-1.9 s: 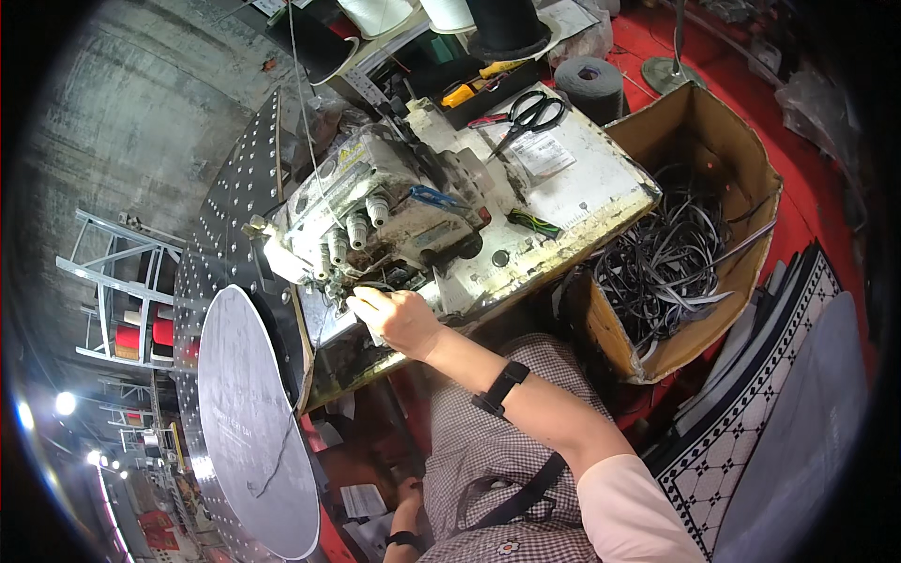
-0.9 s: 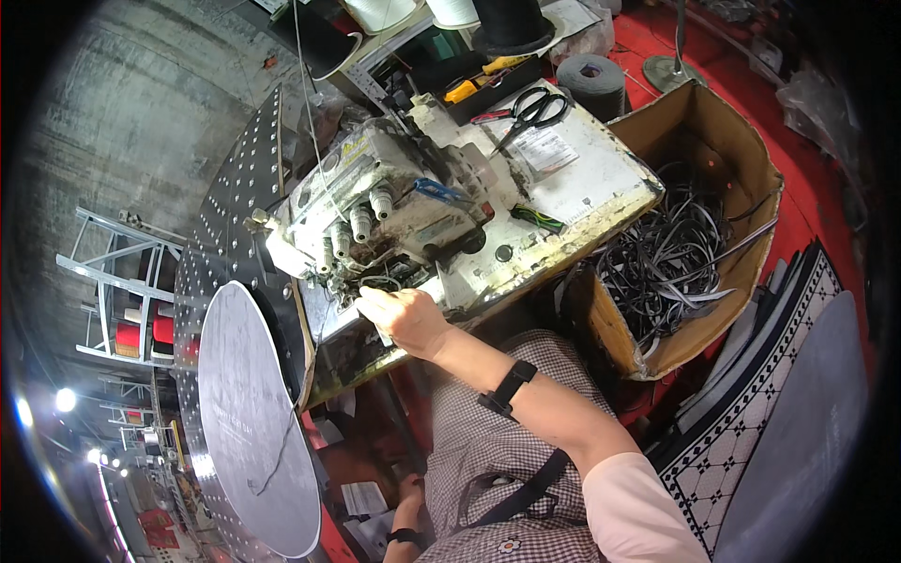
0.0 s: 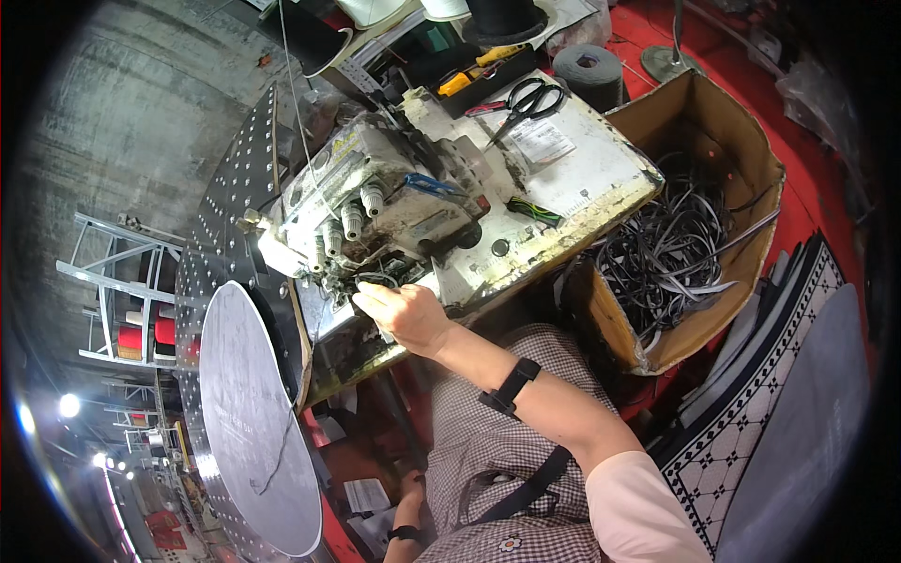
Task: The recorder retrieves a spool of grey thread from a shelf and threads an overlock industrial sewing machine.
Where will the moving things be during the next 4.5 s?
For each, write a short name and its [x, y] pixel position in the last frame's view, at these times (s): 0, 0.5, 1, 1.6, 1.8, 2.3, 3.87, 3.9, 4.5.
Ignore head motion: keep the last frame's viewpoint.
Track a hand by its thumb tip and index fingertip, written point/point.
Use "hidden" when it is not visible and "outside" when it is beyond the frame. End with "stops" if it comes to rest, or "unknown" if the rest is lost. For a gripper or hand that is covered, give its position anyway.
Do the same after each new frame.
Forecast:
metal tweezers: [380, 327] [378, 324] [395, 335] [438, 373] [438, 376] [425, 379] [374, 325] stops
grey thread strand: [377, 274] [376, 274] [381, 290] [389, 302] [390, 304] [389, 303] [374, 276] stops
left hand: [419, 480]/[420, 473] [418, 480]/[422, 473] [422, 474]/[420, 469] [377, 343]/[371, 325] [378, 345]/[379, 339] [375, 341]/[374, 339] [362, 355]/[330, 324] stops
right hand: [377, 313]/[360, 298] [375, 311]/[356, 295] [384, 325]/[365, 310] [425, 359]/[406, 347] [427, 363]/[408, 352] [411, 367]/[393, 353] [369, 315]/[357, 296] stops

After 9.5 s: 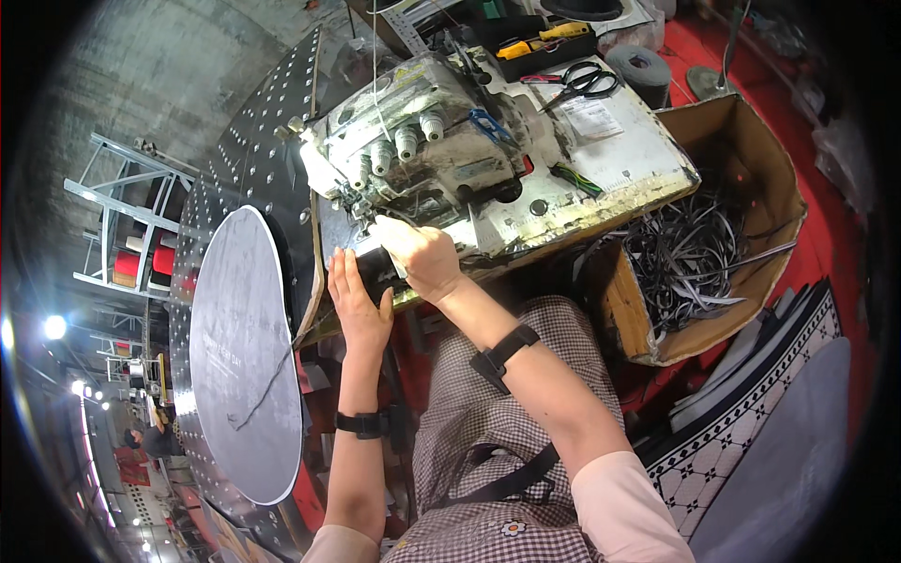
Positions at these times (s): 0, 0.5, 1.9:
metal tweezers: [396, 262] [403, 257] [399, 241]

